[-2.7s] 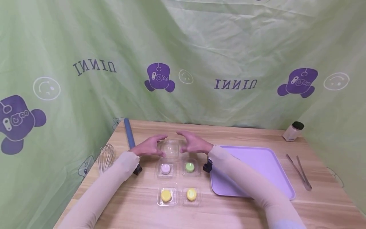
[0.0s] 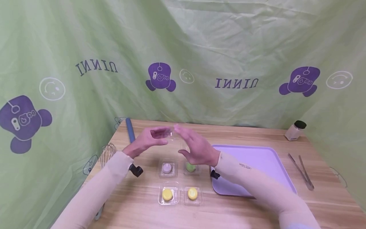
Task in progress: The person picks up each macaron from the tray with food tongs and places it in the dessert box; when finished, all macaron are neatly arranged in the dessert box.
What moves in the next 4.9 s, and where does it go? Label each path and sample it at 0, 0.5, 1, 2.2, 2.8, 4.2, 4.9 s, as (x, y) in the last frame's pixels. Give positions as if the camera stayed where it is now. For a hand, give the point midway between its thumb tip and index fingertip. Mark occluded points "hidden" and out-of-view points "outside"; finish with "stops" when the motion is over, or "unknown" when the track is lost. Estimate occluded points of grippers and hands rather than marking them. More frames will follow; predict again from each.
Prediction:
clear plastic dessert box lid: (171, 137) (175, 151) (171, 173) (165, 191) (165, 194) (166, 192) (166, 191)
left hand: (169, 136) (172, 151) (169, 175) (162, 192) (164, 196) (164, 195) (160, 184)
right hand: (177, 140) (182, 147) (176, 173) (167, 192) (168, 197) (169, 195) (169, 186)

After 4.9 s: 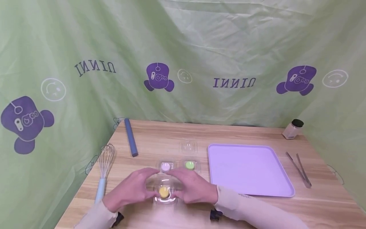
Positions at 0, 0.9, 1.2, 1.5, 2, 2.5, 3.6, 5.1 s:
clear plastic dessert box lid: (189, 146) (189, 146) (189, 146) (189, 146) (189, 146) (189, 145) (192, 131) (184, 134)
left hand: (159, 184) (171, 124) (179, 129) (183, 135) (187, 143) (186, 146) (182, 125) (181, 135)
right hand: (168, 186) (198, 124) (202, 126) (200, 134) (195, 144) (193, 145) (201, 130) (198, 133)

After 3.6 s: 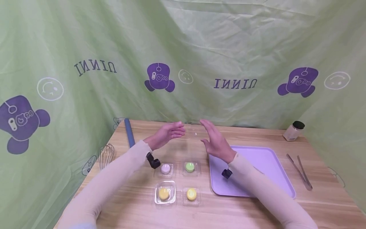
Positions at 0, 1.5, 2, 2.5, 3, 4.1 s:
clear plastic dessert box lid: (193, 132) (185, 135) (191, 158) (191, 173) (192, 188) (191, 191)
left hand: (183, 125) (182, 136) (188, 160) (188, 175) (191, 189) (188, 198)
right hand: (201, 131) (199, 134) (200, 154) (197, 173) (197, 189) (194, 196)

